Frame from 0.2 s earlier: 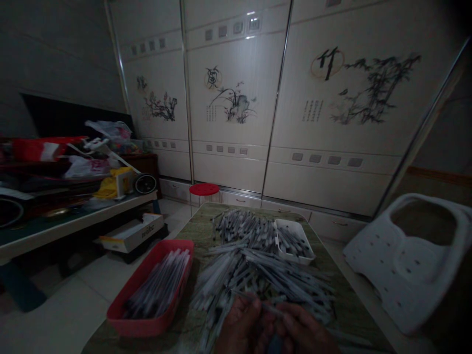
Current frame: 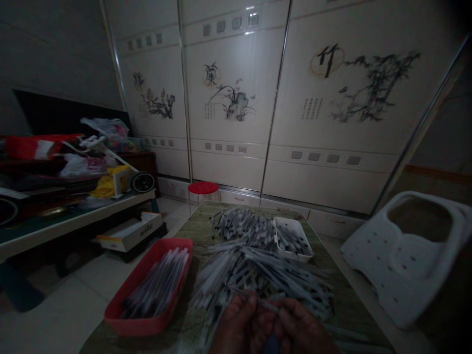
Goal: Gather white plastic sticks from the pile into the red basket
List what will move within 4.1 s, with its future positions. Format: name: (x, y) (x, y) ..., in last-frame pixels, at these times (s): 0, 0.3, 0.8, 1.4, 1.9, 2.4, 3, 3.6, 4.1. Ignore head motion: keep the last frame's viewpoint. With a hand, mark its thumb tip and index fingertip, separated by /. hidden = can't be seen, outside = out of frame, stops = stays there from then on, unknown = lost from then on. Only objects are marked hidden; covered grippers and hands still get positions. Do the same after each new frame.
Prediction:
translucent white plastic pen barrel: (258, 300) (233, 286) (233, 286) (233, 288) (233, 288) (240, 291) stops
left hand: (256, 294)/(251, 297) (233, 284)/(230, 285) (231, 285)/(227, 285) (228, 285)/(224, 286) (233, 284)/(227, 286) (239, 286)/(233, 290) (243, 287)/(237, 292) stops
right hand: (280, 305)/(273, 308) (285, 298)/(282, 300) (268, 298)/(261, 300) (267, 297)/(261, 303) (259, 298)/(257, 300) (262, 303)/(260, 305) (263, 307)/(261, 309) (261, 308)/(261, 310) (263, 305)/(263, 304)

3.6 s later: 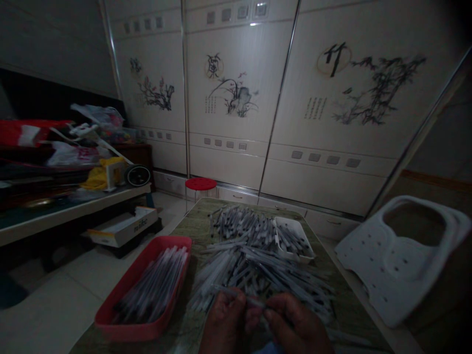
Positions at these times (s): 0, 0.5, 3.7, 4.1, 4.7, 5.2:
left hand: (246, 293)/(240, 298) (246, 290)/(240, 296) (255, 295)/(248, 299) (256, 299)/(250, 298) (257, 294)/(255, 296) (268, 331)/(274, 336)
right hand: (266, 313)/(264, 314) (269, 310)/(267, 309) (278, 309)/(275, 331) unknown

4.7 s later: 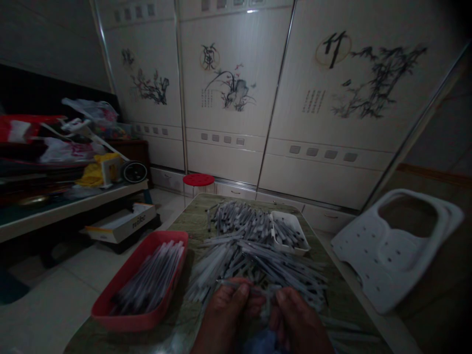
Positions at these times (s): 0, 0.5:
left hand: (250, 285)/(249, 286) (262, 319)/(268, 323)
right hand: (276, 288)/(273, 311) (322, 283)/(319, 295)

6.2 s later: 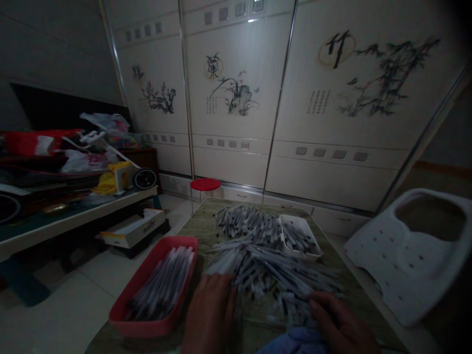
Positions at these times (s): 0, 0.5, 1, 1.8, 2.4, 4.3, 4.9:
translucent white plastic pen barrel: hidden hidden hidden hidden (235, 275) (240, 284) (249, 290)
left hand: (231, 290)/(237, 286) (239, 289)/(244, 284) (238, 287)/(243, 280) (240, 285)/(245, 281) (242, 272)/(244, 287) (237, 276)/(237, 280) (245, 284)/(244, 287)

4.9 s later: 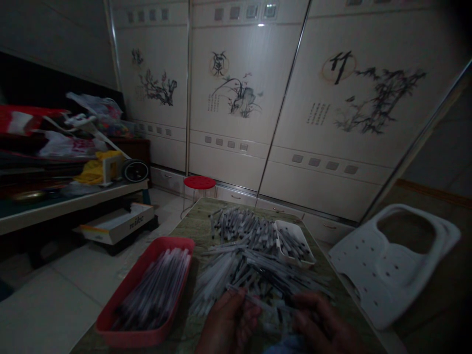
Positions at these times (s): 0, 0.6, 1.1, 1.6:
translucent white plastic pen barrel: (249, 298) (237, 285) (230, 283) (232, 285)
left hand: (245, 291)/(244, 295) (230, 285)/(231, 285) (224, 283)/(226, 281) (224, 282)/(228, 283)

